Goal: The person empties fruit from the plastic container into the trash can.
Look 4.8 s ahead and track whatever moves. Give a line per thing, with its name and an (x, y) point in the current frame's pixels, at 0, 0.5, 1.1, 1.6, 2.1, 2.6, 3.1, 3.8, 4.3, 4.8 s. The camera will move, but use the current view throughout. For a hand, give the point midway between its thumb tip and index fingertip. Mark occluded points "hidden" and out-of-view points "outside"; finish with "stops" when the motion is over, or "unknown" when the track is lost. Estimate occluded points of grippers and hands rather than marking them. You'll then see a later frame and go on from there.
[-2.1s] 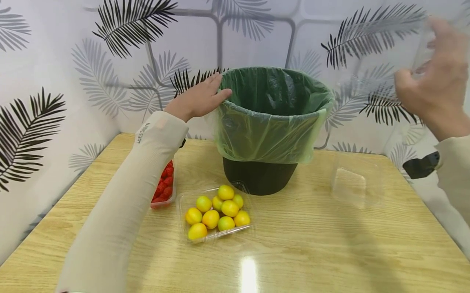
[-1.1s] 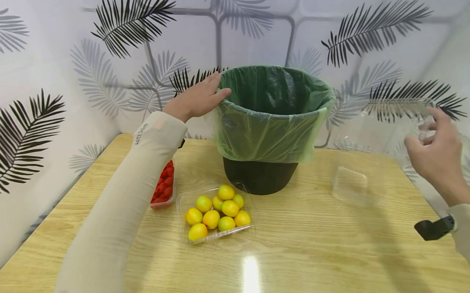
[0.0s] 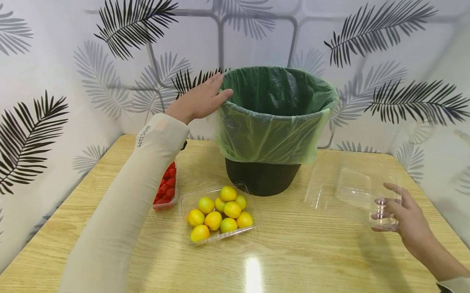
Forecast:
empty clear plastic container: (352, 198) (338, 217) (330, 215) (330, 219) (326, 217) stops
right hand: (372, 189) (358, 204) (349, 214) (356, 210) (361, 194) (356, 168) (341, 133) (331, 92) (318, 84) (308, 86)

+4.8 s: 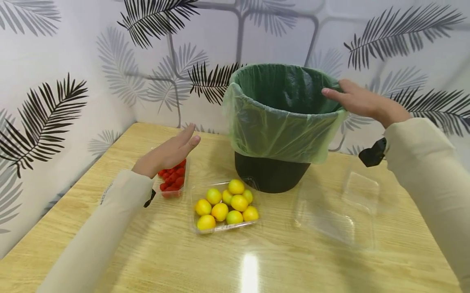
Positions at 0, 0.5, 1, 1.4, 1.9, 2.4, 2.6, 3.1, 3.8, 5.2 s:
clear plastic lemon container: (225, 208) (225, 208) (225, 208) (225, 208) (225, 208) (225, 209) (223, 213) (221, 209) (207, 181) (176, 110)
bunch of yellow lemons: (225, 206) (225, 206) (225, 206) (225, 206) (225, 206) (226, 209) (223, 211) (221, 207) (208, 180) (177, 107)
left hand: (202, 131) (201, 158) (191, 174) (188, 185) (202, 202) (203, 201) (201, 199) (198, 197) (189, 173) (165, 108)

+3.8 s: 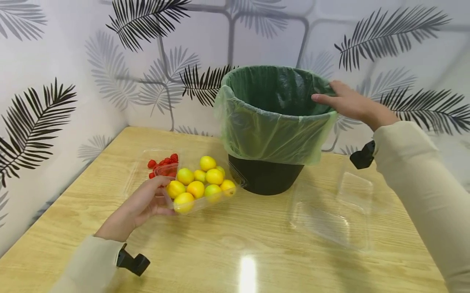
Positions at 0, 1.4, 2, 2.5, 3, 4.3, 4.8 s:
clear plastic lemon container: (200, 184) (168, 112) (180, 72) (204, 58) (234, 57) (261, 71) (262, 70)
bunch of yellow lemons: (201, 183) (168, 110) (181, 68) (207, 55) (237, 56) (262, 75) (262, 76)
left hand: (181, 177) (155, 111) (166, 69) (190, 55) (218, 52) (252, 58) (255, 54)

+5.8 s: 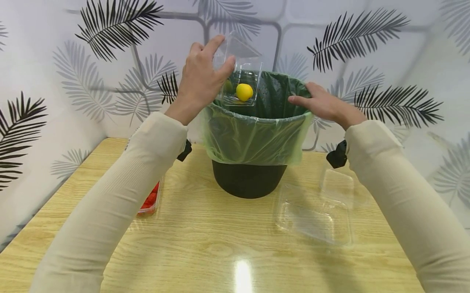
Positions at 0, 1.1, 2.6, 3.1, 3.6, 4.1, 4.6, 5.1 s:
clear plastic lemon container: (236, 75) (194, 56) (137, 127) (169, 172) (184, 203) (197, 214) (209, 222) (216, 224)
left hand: (231, 55) (185, 36) (122, 110) (151, 148) (169, 176) (181, 188) (188, 202) (180, 202)

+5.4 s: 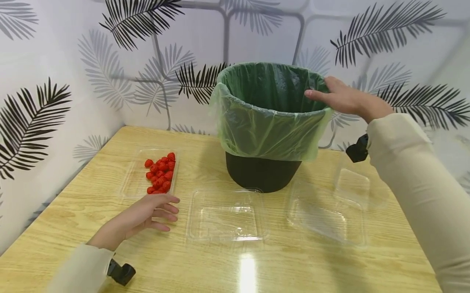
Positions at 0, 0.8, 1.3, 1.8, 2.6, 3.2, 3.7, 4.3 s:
clear plastic raspberry container: (150, 174) (150, 174) (150, 174) (153, 175) (154, 176) (159, 175) (160, 167) (164, 132)
bunch of red raspberries: (161, 173) (161, 173) (161, 173) (167, 173) (167, 173) (173, 172) (174, 164) (179, 127)
left hand: (182, 193) (135, 168) (132, 169) (146, 178) (149, 177) (151, 180) (153, 171) (157, 136)

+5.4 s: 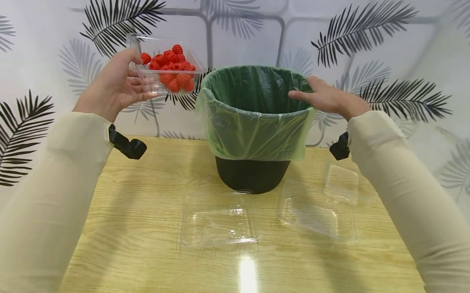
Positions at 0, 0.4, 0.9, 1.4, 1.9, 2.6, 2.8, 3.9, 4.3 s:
clear plastic raspberry container: (166, 67) (188, 56) (211, 51) (214, 49) (221, 52) (223, 52) (226, 49) (233, 46) (234, 41)
bunch of red raspberries: (171, 68) (195, 60) (213, 59) (216, 57) (222, 60) (223, 61) (224, 61) (232, 80) (232, 78)
left hand: (152, 70) (176, 57) (196, 57) (202, 57) (210, 60) (214, 58) (214, 55) (221, 53) (223, 56)

